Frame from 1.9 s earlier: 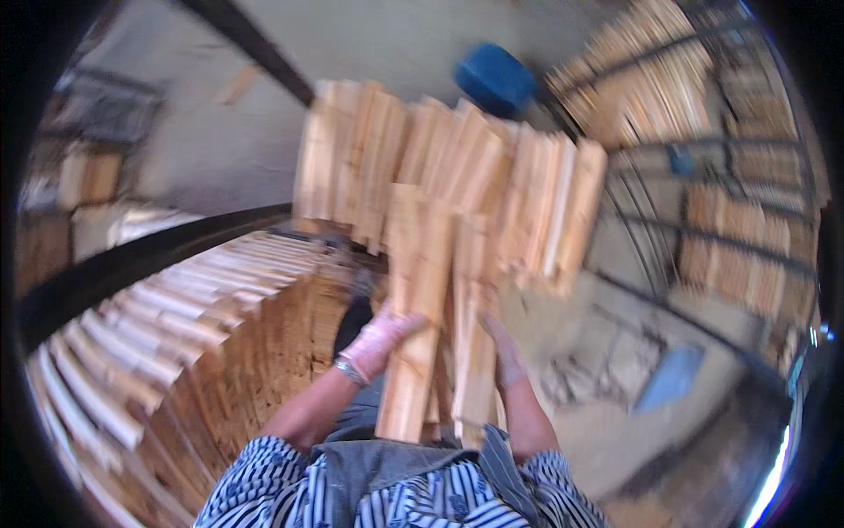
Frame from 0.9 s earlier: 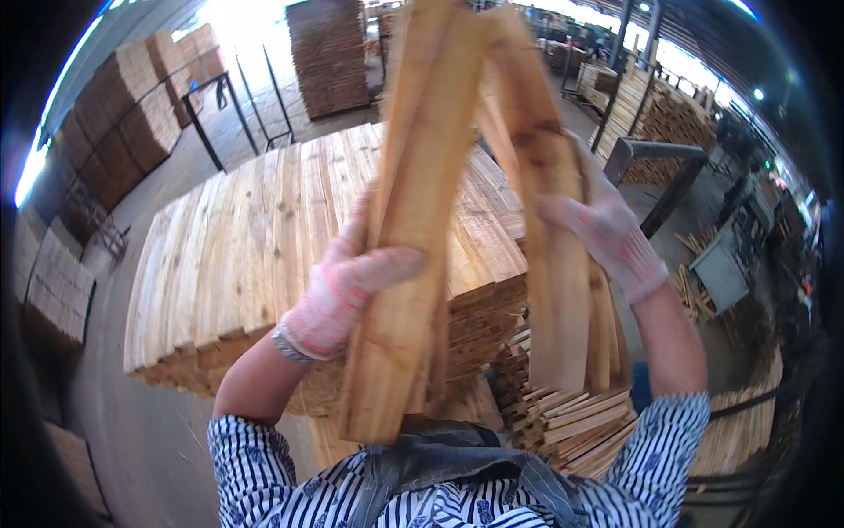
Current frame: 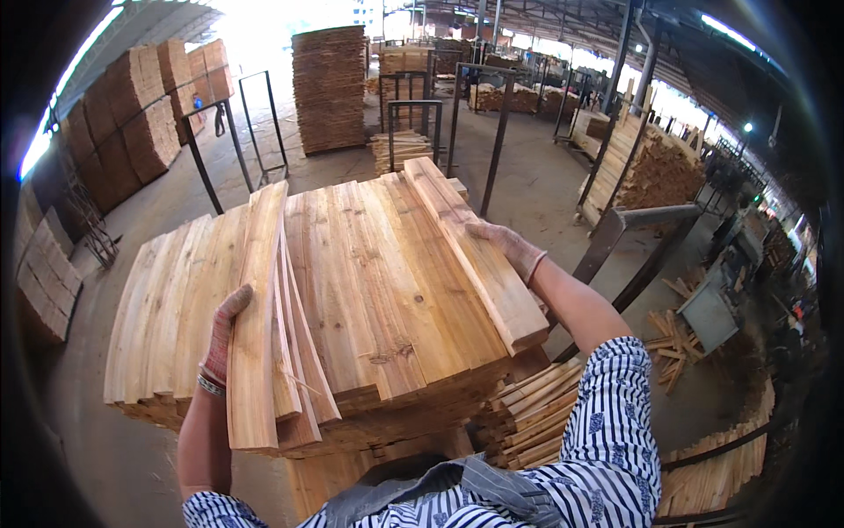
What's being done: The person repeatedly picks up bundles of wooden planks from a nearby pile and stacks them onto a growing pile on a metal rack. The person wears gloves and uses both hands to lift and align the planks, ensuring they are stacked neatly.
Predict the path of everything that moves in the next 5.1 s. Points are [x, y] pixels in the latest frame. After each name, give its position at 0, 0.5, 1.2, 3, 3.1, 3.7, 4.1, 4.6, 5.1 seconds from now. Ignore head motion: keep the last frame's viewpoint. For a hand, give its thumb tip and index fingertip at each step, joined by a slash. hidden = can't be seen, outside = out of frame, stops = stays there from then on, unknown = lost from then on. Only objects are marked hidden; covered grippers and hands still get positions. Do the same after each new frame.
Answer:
bundle of wooden planks: [266, 314] [263, 307] [274, 312] [208, 237] [205, 245] [230, 279] [229, 278] [243, 270] [258, 287]
bundle of wooden planks: [472, 248] [499, 232] [478, 269] stops
small bundle of wooden planks: hidden hidden hidden [480, 410] [467, 396] [458, 370] [420, 390] [400, 382] [465, 388]
left hand: [247, 285]/[272, 280] [232, 277]/[263, 275] [258, 277]/[288, 286] [212, 231]/[233, 218] [216, 234]/[233, 223] [260, 270]/[250, 234] [262, 265]/[250, 228] [268, 261]/[255, 222] [270, 278]/[263, 260]
right hand: [468, 225]/[455, 226] [470, 215]/[459, 189] [377, 220]/[404, 185] [512, 393]/[522, 386] [508, 384]/[522, 379] [487, 354]/[505, 379] [465, 365]/[488, 378] [436, 363]/[469, 388] [453, 390]/[497, 358]

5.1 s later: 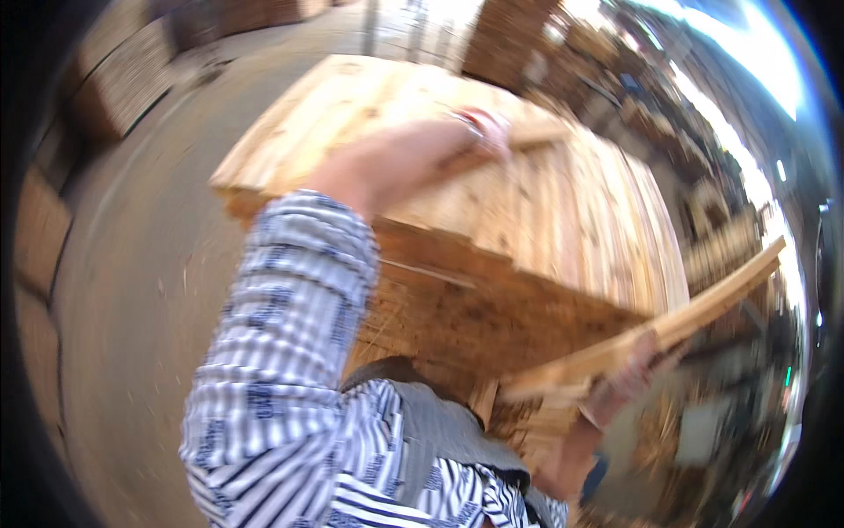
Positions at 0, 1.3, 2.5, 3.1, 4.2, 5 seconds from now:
bundle of wooden planks: [468, 158] [382, 289] [415, 87] [402, 92] [413, 92] [669, 221]
small bundle of wooden planks: [646, 337] [604, 237] [611, 251] [607, 208] [606, 158] [606, 158]
left hand: [494, 158]/[482, 137] [334, 241]/[320, 227] [415, 94]/[430, 78] [411, 89]/[427, 80] [415, 102]/[427, 86] [633, 233]/[641, 224]
right hand: [649, 333]/[670, 326] [611, 253]/[611, 206] [619, 276]/[623, 233] [630, 226]/[623, 189] [585, 175]/[588, 135] [513, 450]/[505, 454]

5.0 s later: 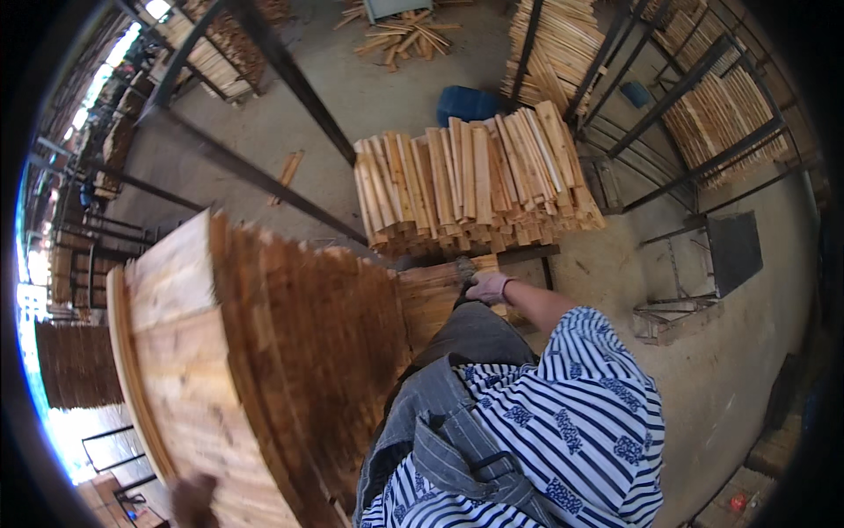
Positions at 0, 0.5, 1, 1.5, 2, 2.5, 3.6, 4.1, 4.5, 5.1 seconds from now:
bundle of wooden planks: hidden hidden [450, 181] [460, 178] [421, 224] [407, 244] [410, 240] [329, 147] [197, 253] hidden
pair of wooden planks: hidden hidden hidden hidden [456, 179] [456, 179] [464, 210] [376, 100] [202, 226] [104, 489]
left hand: outside/[187, 487] [409, 307]/[400, 296] [434, 330]/[438, 333] [405, 312]/[422, 320] [429, 242]/[427, 247] [409, 265]/[412, 274] [415, 259]/[418, 265] [393, 206]/[387, 191] [318, 290]/[291, 262] unknown
right hand: [466, 295]/[474, 293] [465, 251]/[489, 240] [438, 211]/[469, 201] [456, 215]/[470, 208] [422, 258]/[432, 258] [466, 227]/[488, 212] [472, 272]/[469, 282] [436, 245]/[430, 208] [338, 317]/[301, 261] outside/[125, 513]

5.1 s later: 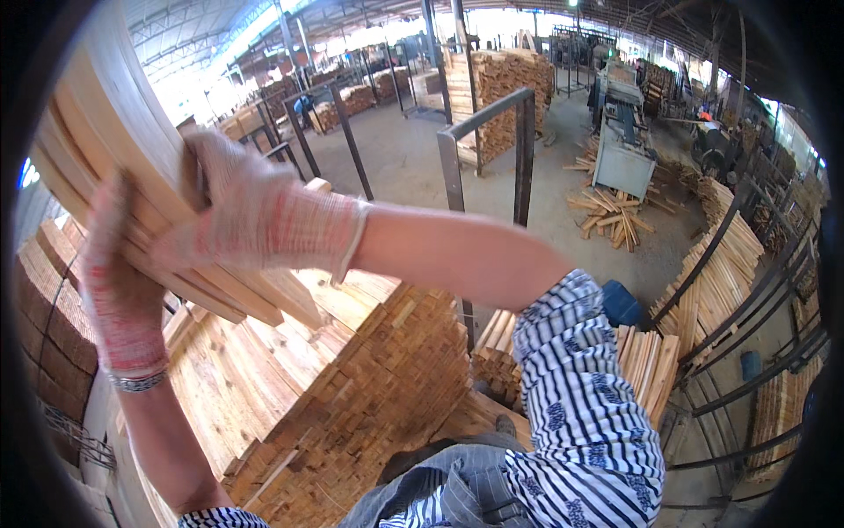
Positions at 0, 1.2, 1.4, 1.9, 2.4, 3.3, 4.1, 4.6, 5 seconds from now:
bundle of wooden planks: [125, 211] [192, 461] [182, 458] [187, 457] [197, 470] [177, 492] [177, 511] stops
pair of wooden planks: [178, 178] [309, 307] [303, 300] [295, 291] [304, 330] [301, 320] [283, 342] stops
left hand: [105, 200]/[127, 171] [192, 490]/[177, 461] [191, 490]/[174, 457] [192, 488]/[180, 461] [187, 504]/[169, 462] [198, 522]/[174, 494] [187, 498]/[149, 453] [320, 398]/[296, 355] [287, 406]/[266, 375]
right hand: [149, 271]/[186, 198] [338, 317]/[289, 283] [329, 316]/[284, 283] [323, 305]/[268, 279] [343, 315]/[284, 302] [286, 390]/[255, 343] [253, 396]/[220, 324] [604, 332]/[604, 255] [554, 329]/[567, 292]

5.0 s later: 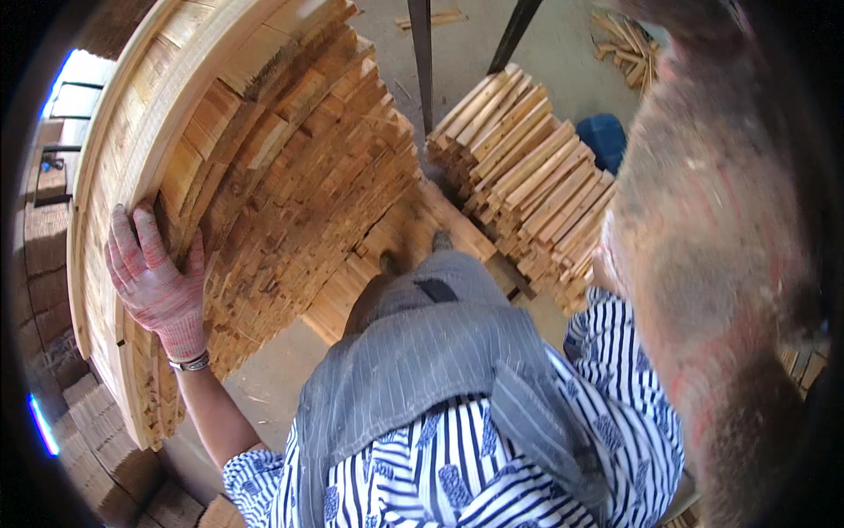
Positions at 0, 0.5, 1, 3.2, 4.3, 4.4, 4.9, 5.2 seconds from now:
small bundle of wooden planks: hidden hidden hidden [562, 226] [562, 226] [562, 226] [557, 239] [541, 254]
small bundle of wooden planks: hidden hidden hidden [576, 229] [577, 227] [579, 231] [567, 243] [554, 257]
left hand: [185, 228]/[138, 200] [181, 223]/[156, 208] [147, 180]/[124, 154] [390, 221]/[392, 209] [443, 294]/[441, 280] [443, 296]/[441, 283] [423, 309]/[422, 299] [450, 303]/[452, 291]
right hand: [640, 181]/[659, 134] [589, 119]/[614, 81] [646, 135]/[683, 118] [533, 241]/[559, 247] [532, 249]/[557, 247] [532, 248]/[557, 247] [517, 264]/[542, 262] [518, 272]/[537, 280]

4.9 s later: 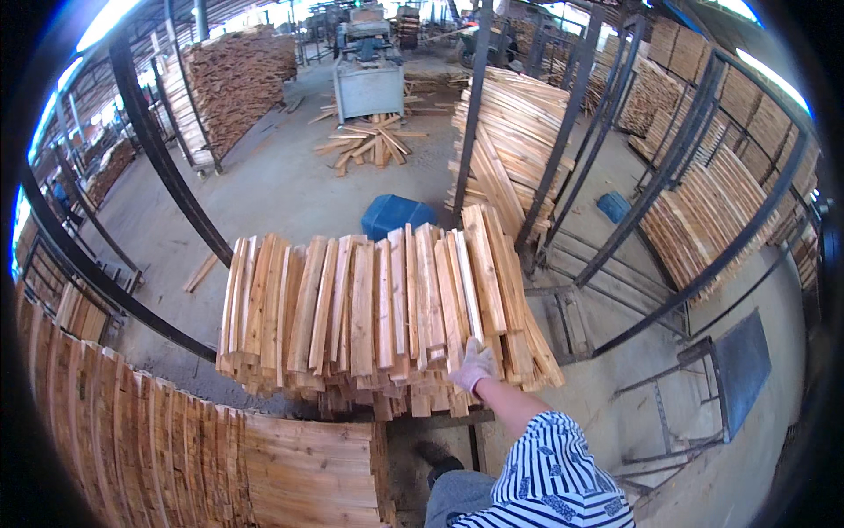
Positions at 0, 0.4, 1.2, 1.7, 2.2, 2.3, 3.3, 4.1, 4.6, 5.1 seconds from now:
small bundle of wooden planks: [451, 304] [459, 339] [451, 360] [460, 351] [274, 391] [246, 437] outside outside outside outside
small bundle of wooden planks: [467, 293] [477, 322] [473, 361] [482, 351] [333, 382] [298, 419] outside [308, 472] [305, 469] [270, 477]
left hand: outside/[391, 525] [424, 502]/[417, 484] [472, 398]/[439, 400] [477, 407]/[458, 409] [379, 481]/[344, 458] [366, 504]/[333, 483] outside outside outside outside
right hand: [455, 378]/[475, 344] [467, 383]/[498, 362] [473, 410]/[467, 408] [462, 407]/[453, 405] [371, 461]/[357, 447] [357, 482]/[341, 467] outside [310, 476]/[300, 470] [304, 470]/[290, 466] [269, 475]/[260, 473]

